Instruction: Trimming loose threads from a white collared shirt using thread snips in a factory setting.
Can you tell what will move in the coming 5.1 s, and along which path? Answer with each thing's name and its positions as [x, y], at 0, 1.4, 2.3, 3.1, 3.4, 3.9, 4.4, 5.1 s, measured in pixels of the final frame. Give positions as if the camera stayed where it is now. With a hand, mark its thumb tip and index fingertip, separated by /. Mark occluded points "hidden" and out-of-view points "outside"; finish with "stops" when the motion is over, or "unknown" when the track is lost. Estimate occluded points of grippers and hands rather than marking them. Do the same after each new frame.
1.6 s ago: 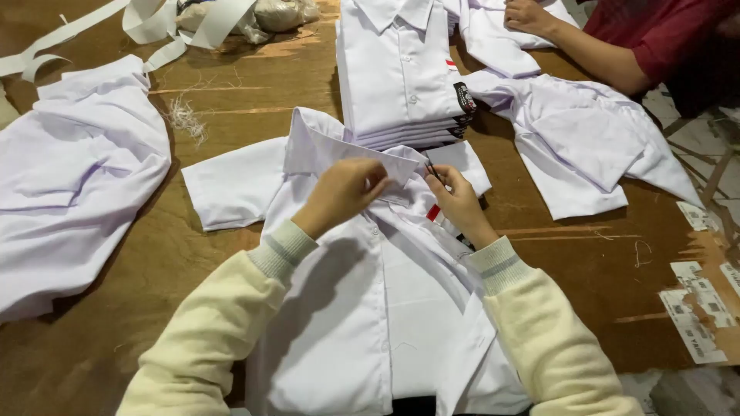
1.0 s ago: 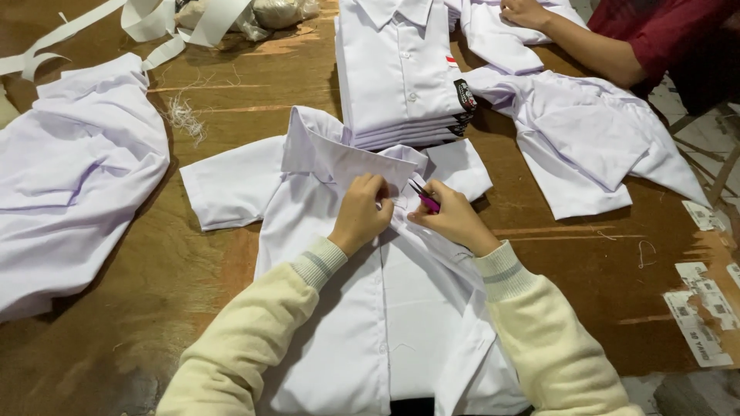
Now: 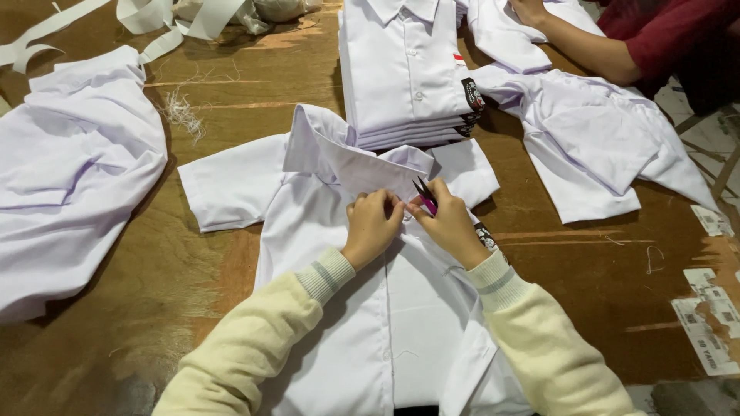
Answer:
purple and black thread snips: [427, 198] [427, 208] [414, 208] [413, 205] [448, 189] [440, 205] [463, 189] [471, 186]
left hand: [403, 205]/[397, 209] [399, 208]/[390, 190] [397, 216]/[390, 191] [399, 215]/[392, 192] [401, 205]/[394, 192] [407, 208]/[401, 201] [408, 211]/[408, 193] [434, 246]/[449, 224]
right hand: [408, 207]/[420, 198] [422, 214]/[419, 200] [417, 207]/[420, 208] [418, 203]/[420, 208] [433, 191]/[438, 174] [416, 229]/[423, 210] [440, 211]/[446, 193] [448, 201]/[455, 188]

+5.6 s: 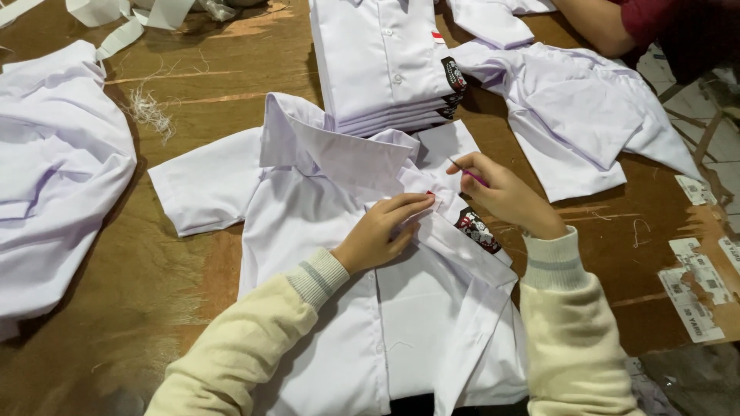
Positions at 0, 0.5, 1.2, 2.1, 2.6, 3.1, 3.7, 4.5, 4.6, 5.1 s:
purple and black thread snips: [473, 176] [464, 215] [448, 214] [446, 215] [461, 200] [472, 190] [484, 184] [468, 210] [460, 207] [462, 199]
left hand: [416, 224]/[437, 200] [420, 224]/[437, 199] [422, 225]/[438, 200] [422, 225]/[439, 200] [414, 207]/[418, 173] [141, 100]/[120, 77] [136, 66]/[136, 78] [413, 218]/[412, 212] [409, 207]/[412, 199] [417, 221]/[413, 188]
right hand: [463, 173]/[452, 171] [451, 231]/[449, 210] [439, 229]/[438, 211] [434, 228]/[444, 213] [445, 212]/[449, 194] [456, 201]/[459, 186] [464, 191]/[468, 181] [456, 236]/[458, 222] [442, 229]/[448, 215] [447, 216]/[453, 208]

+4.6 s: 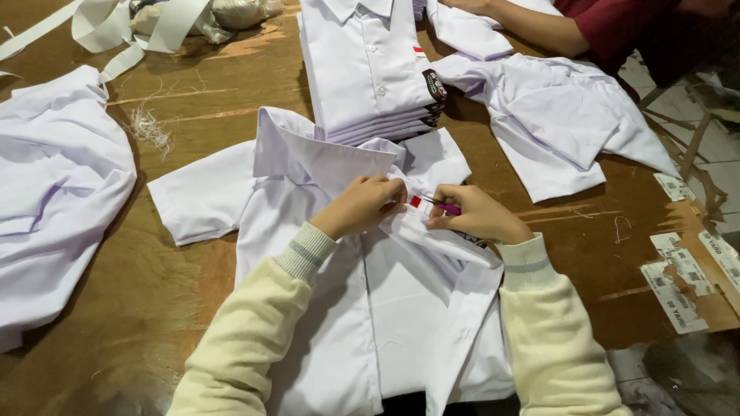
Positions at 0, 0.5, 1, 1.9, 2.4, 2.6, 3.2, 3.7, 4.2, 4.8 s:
left hand: [397, 209]/[399, 202] [405, 223]/[399, 191] [383, 182]/[377, 179] [341, 159]/[335, 149] [336, 155]/[335, 143] [353, 167]/[361, 163] [383, 194]/[366, 165] [392, 189]/[388, 171] [414, 226]/[407, 211] [414, 224]/[413, 219]
right hand: [428, 228]/[433, 215] [433, 216]/[438, 208] [443, 213]/[442, 210] [444, 236]/[441, 231] [442, 227]/[439, 221] [443, 229]/[439, 221] [435, 231]/[437, 224] [434, 228]/[440, 220] [430, 227]/[437, 216] [437, 232]/[444, 221]

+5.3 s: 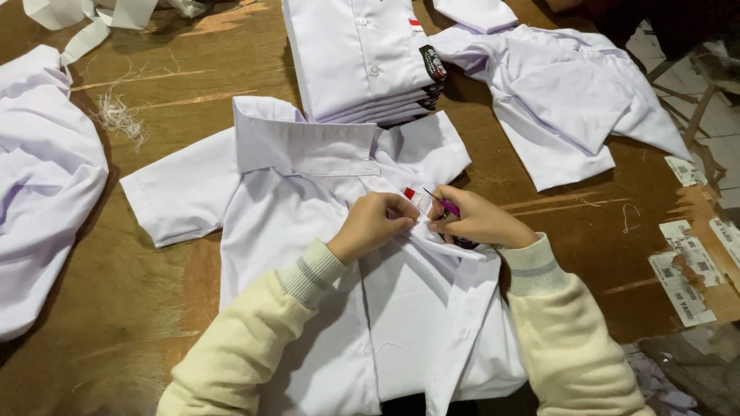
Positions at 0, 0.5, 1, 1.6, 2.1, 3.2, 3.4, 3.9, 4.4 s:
purple and black thread snips: [445, 206] [436, 208] [434, 204] [430, 213] [427, 212] [423, 213] stops
left hand: [414, 223]/[414, 219] [416, 222]/[400, 206] [409, 224]/[392, 216] stops
right hand: [434, 230]/[438, 217] [429, 230]/[432, 216] [429, 221]/[420, 192] [425, 225]/[416, 203] [422, 221]/[412, 203] stops

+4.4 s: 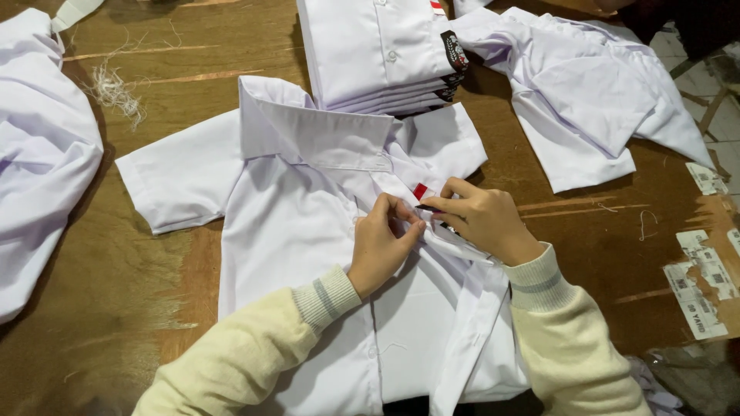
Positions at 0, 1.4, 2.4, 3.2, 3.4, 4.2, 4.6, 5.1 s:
purple and black thread snips: [432, 208] [498, 188] [511, 185] [491, 222] stops
left hand: [423, 224]/[407, 215] [467, 225]/[457, 212] [469, 240]/[478, 217] stops
right hand: [432, 215]/[424, 204] [475, 207]/[475, 189] [509, 192]/[501, 181] [481, 246]/[471, 221] [483, 246]/[472, 226] [480, 246]/[469, 220] stops

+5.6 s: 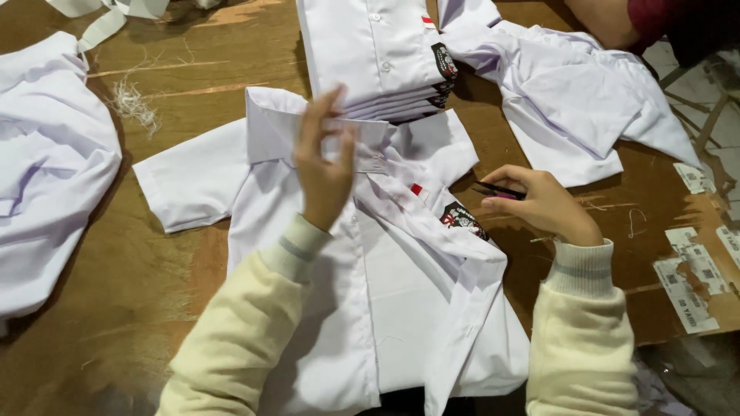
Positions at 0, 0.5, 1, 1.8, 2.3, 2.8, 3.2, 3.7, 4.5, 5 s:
purple and black thread snips: [498, 192] [498, 196] [497, 193] [502, 184] [495, 204] [497, 195] [497, 198] [439, 312] [457, 357] [454, 364]
left hand: [349, 127]/[337, 90] [124, 99]/[70, 39] [128, 92]/[60, 22] [134, 50]/[142, 25] [402, 185]/[407, 177] [395, 165]/[389, 162] [359, 121]/[354, 109] [363, 106]/[363, 101] [381, 122]/[391, 111] [394, 212]/[387, 195]
right hand: [483, 204]/[482, 179] [480, 206]/[482, 189] [479, 204]/[482, 187] [481, 192]/[486, 186] [482, 232]/[485, 214] [477, 223]/[477, 207] [468, 230]/[482, 214] [416, 320]/[441, 301] [442, 367]/[457, 349] [451, 381]/[463, 358]

